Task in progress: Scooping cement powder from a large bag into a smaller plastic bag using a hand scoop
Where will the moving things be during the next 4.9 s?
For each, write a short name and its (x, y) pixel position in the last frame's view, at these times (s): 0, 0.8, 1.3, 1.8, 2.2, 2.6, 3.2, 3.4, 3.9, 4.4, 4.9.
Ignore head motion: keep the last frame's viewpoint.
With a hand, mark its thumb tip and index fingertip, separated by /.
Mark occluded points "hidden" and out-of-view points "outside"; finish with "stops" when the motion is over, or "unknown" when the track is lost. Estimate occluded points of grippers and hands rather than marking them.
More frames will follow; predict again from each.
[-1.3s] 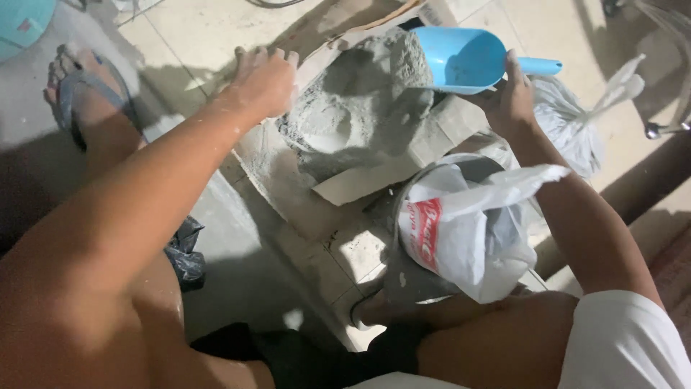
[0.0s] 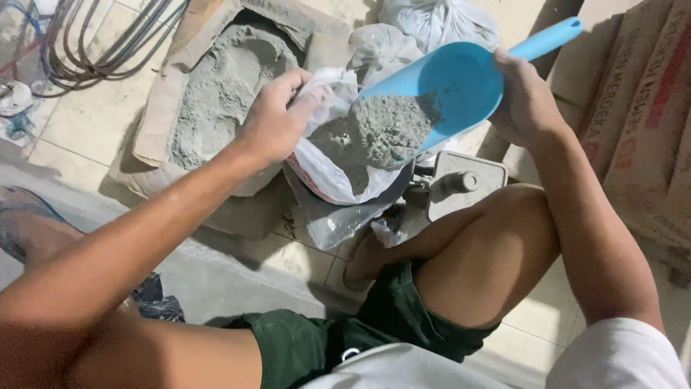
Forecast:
blue plastic hand scoop: (453, 89) (347, 125) (360, 136) outside (259, 18) (239, 44) (259, 57) (258, 62) (255, 33) outside outside
white plastic bag with red logo: (343, 146) (350, 152) (338, 161) (351, 149) stops
left hand: (312, 96)/(322, 95) (300, 79)/(305, 73) (290, 112)/(300, 101) (181, 108)/(161, 72) (165, 140)/(152, 124) (171, 151)/(179, 154) (173, 149)/(178, 153) (174, 150)/(179, 155) (171, 149)/(178, 152) (174, 92)/(168, 85) (295, 84)/(272, 60)
right hand: (507, 55)/(477, 61) (357, 125)/(340, 98) (378, 133)/(356, 101) outside (266, 11)/outside (243, 33)/(241, 22) (264, 38)/(261, 38) (268, 37)/(269, 46) (275, 5)/(269, 18) outside outside

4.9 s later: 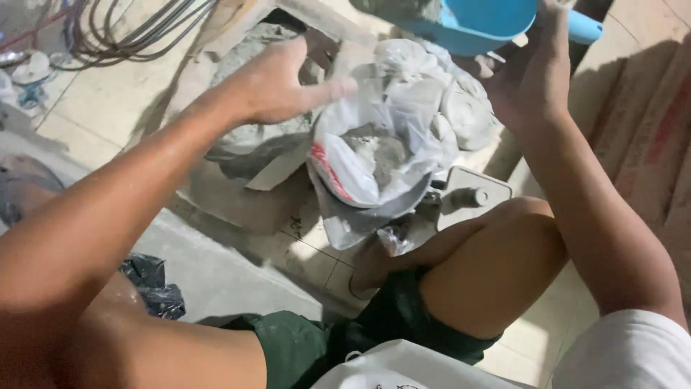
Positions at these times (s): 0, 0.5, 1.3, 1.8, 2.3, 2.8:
blue plastic hand scoop: (480, 22) (491, 107) (400, 150) (399, 165) (413, 157) (420, 152)
white plastic bag with red logo: (369, 151) (376, 150) (369, 161) (371, 168) (365, 166) (365, 160)
left hand: (345, 86)/(323, 62) (357, 88)/(361, 103) (366, 90)/(374, 100) (373, 107)/(384, 101) (372, 100)/(370, 111) (359, 97)/(359, 113)
right hand: (550, 6)/outside (557, 99)/(524, 94) (408, 165)/(391, 125) (388, 177)/(368, 150) (420, 153)/(394, 139) (415, 160)/(392, 144)

